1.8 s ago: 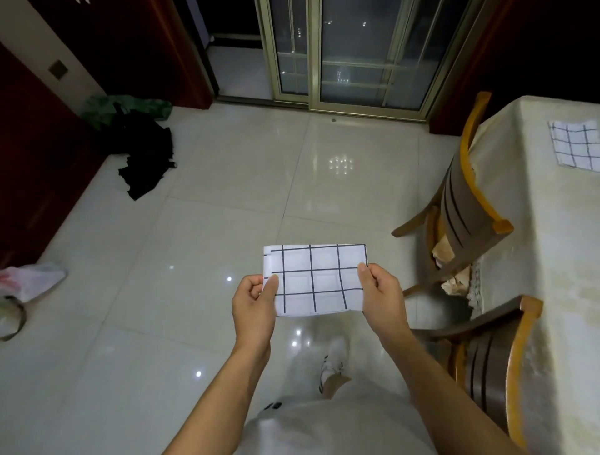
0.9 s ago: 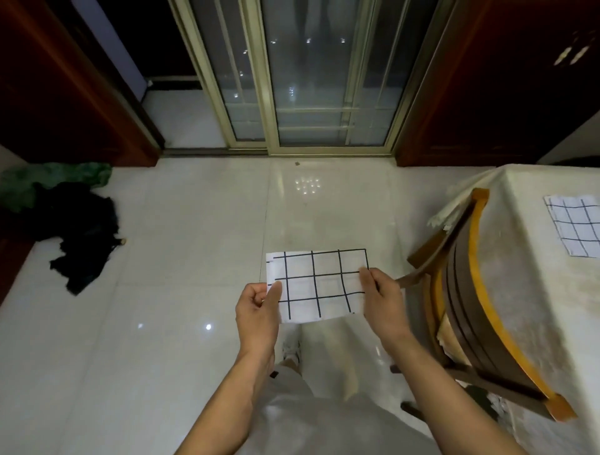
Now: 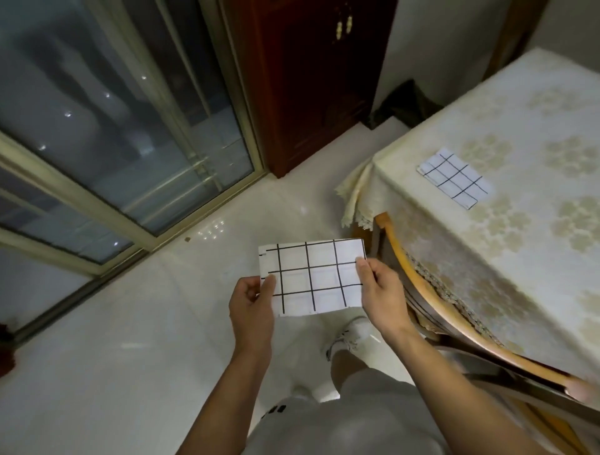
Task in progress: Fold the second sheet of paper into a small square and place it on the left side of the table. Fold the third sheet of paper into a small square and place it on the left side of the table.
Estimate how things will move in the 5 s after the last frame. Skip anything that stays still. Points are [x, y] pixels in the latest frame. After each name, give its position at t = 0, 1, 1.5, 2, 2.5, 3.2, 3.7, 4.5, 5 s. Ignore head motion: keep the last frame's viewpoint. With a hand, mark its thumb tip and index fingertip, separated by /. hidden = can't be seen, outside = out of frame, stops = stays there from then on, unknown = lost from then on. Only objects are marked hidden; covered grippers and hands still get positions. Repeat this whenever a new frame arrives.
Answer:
folded white sheet with black grid: [312, 277] [433, 198] [447, 190] [443, 192] [449, 185] stops
left hand: [271, 277]/[269, 285] [420, 163]/[416, 167] [438, 156]/[436, 156] [434, 158]/[430, 160] [435, 146]/[425, 147] [459, 166]/[467, 150] [478, 179]/[487, 167] outside outside
right hand: [359, 259]/[367, 287] [490, 193]/[477, 203] [497, 186]/[488, 194] [488, 189]/[484, 198] [494, 189]/[500, 197] [477, 175]/[500, 169] [499, 203]/[527, 206] outside outside

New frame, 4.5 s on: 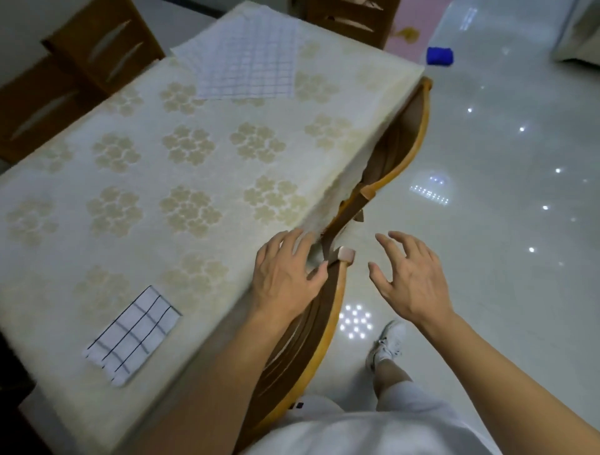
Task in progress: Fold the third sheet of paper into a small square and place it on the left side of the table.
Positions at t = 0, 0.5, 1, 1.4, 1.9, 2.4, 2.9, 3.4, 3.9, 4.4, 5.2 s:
left hand: [322, 261]/[308, 237] [459, 182]/[440, 162] [508, 146]/[494, 127] [504, 88]/[492, 74] [493, 37]/[480, 26] outside outside outside outside outside outside
right hand: [374, 265]/[383, 241] [506, 191]/[506, 178] [557, 157]/[560, 145] [549, 87]/[551, 81] [525, 35]/[528, 29] outside outside outside outside outside outside

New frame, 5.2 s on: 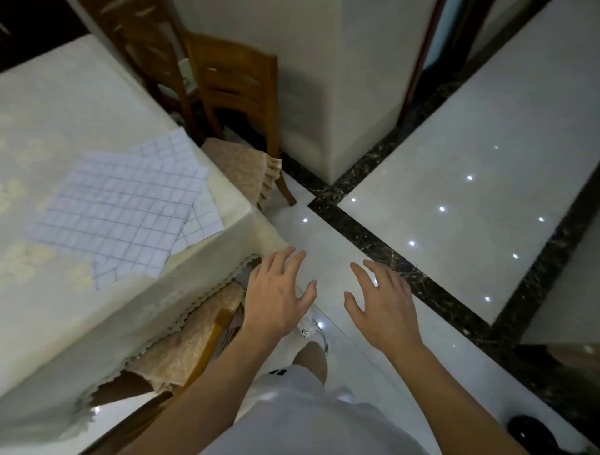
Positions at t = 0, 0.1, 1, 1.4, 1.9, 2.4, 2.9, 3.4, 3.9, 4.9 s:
white sheet with black grid: [124, 208] [124, 208] [124, 208] [124, 208] [126, 208] [132, 210] [159, 210] [167, 211] [177, 222] [164, 218]
left hand: [313, 281]/[301, 254] [299, 261]/[286, 238] [181, 209]/[165, 208] [166, 219]/[145, 221] [181, 229]/[163, 226] [176, 234]/[166, 224] [200, 257]/[189, 239] [143, 225]/[149, 224] [106, 219]/[109, 221] [155, 218]/[129, 215]
right hand: [349, 299]/[358, 270] [336, 278]/[342, 251] [218, 194]/[208, 181] [199, 194]/[182, 186] [194, 207]/[175, 205] [207, 196]/[181, 198] [230, 200]/[210, 202] [185, 175]/[180, 184] [153, 177]/[146, 181] [156, 201]/[142, 185]

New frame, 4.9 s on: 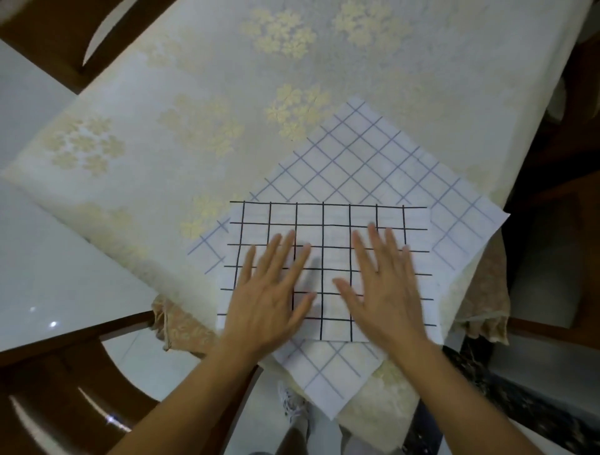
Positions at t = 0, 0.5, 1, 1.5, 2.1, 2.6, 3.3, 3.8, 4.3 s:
white sheet with black grid: [326, 270] [323, 272] [324, 272] [328, 273] [329, 275] [338, 275] [348, 268] [337, 265] [320, 265]
left hand: [311, 291]/[301, 245] [267, 329]/[262, 280] [260, 332]/[244, 291] [292, 244]/[286, 208] [269, 292]/[257, 250] [271, 290]/[245, 255] [253, 304]/[216, 299] [248, 288]/[220, 288] [212, 279]/[200, 278]
right hand: [340, 277]/[361, 232] [355, 315]/[378, 269] [364, 317]/[389, 273] [378, 252]/[399, 216] [386, 304]/[413, 263] [376, 277]/[376, 233] [268, 250]/[232, 244] [245, 264]/[217, 261] [203, 251]/[202, 244]

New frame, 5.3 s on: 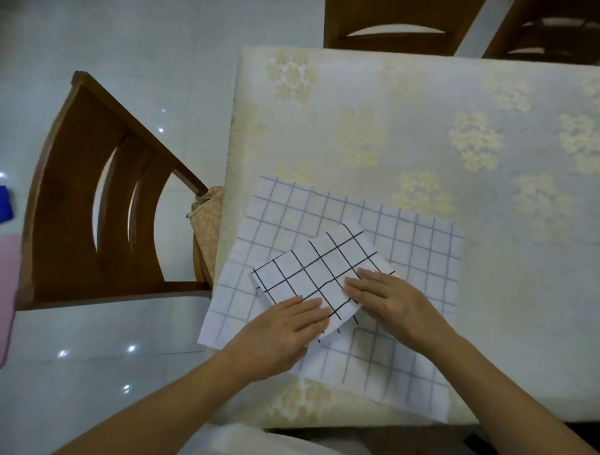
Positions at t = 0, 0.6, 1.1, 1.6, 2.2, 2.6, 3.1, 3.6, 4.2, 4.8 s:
white sheet with black grid: [322, 280] [318, 292] [311, 301] [324, 294] [321, 294] [322, 296] [323, 296] [336, 299] [316, 310] [311, 313]
left hand: [300, 352]/[324, 323] [308, 325]/[318, 302] [309, 302]/[300, 257] [321, 339]/[319, 279] [327, 336]/[331, 275] [352, 256]/[376, 249] [362, 263]/[378, 257] [372, 263]/[379, 267] [276, 302]/[314, 307] [323, 310]/[350, 289]
right hand: [363, 309]/[349, 289] [365, 320]/[356, 305] [322, 271]/[339, 235] [323, 299]/[350, 273] [355, 291]/[394, 264] [385, 291]/[402, 278] [368, 281]/[384, 278] [385, 277]/[394, 283] [294, 350]/[319, 320] [321, 308]/[351, 302]

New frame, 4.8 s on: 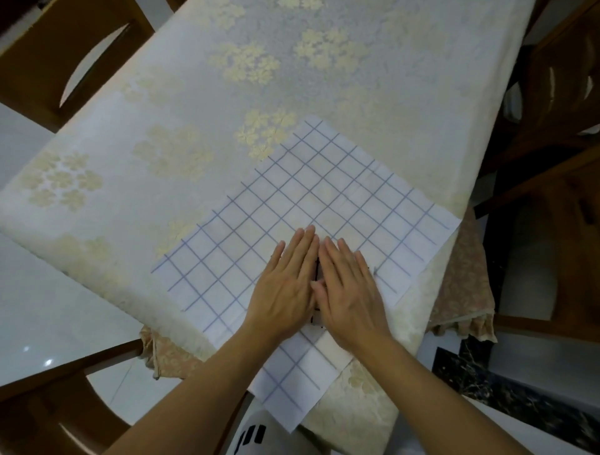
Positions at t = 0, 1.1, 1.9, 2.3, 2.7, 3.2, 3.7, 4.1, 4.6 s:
white sheet with black grid: [317, 291] [321, 293] [319, 294] [316, 293] [319, 296] [341, 272] [371, 312] [382, 369] outside
left hand: [319, 278]/[313, 242] [300, 296]/[283, 256] [264, 281]/[259, 278] [272, 283]/[265, 284] [277, 283]/[273, 290] [277, 248]/[279, 261] [284, 265]/[289, 306] [286, 327]/[293, 376] outside
right hand: [317, 279]/[326, 247] [338, 306]/[366, 262] [380, 286]/[385, 283] [359, 286]/[371, 300] [359, 290]/[368, 307] [389, 264]/[396, 296] [454, 289]/[449, 333] [464, 337]/[480, 395] [411, 435]/outside

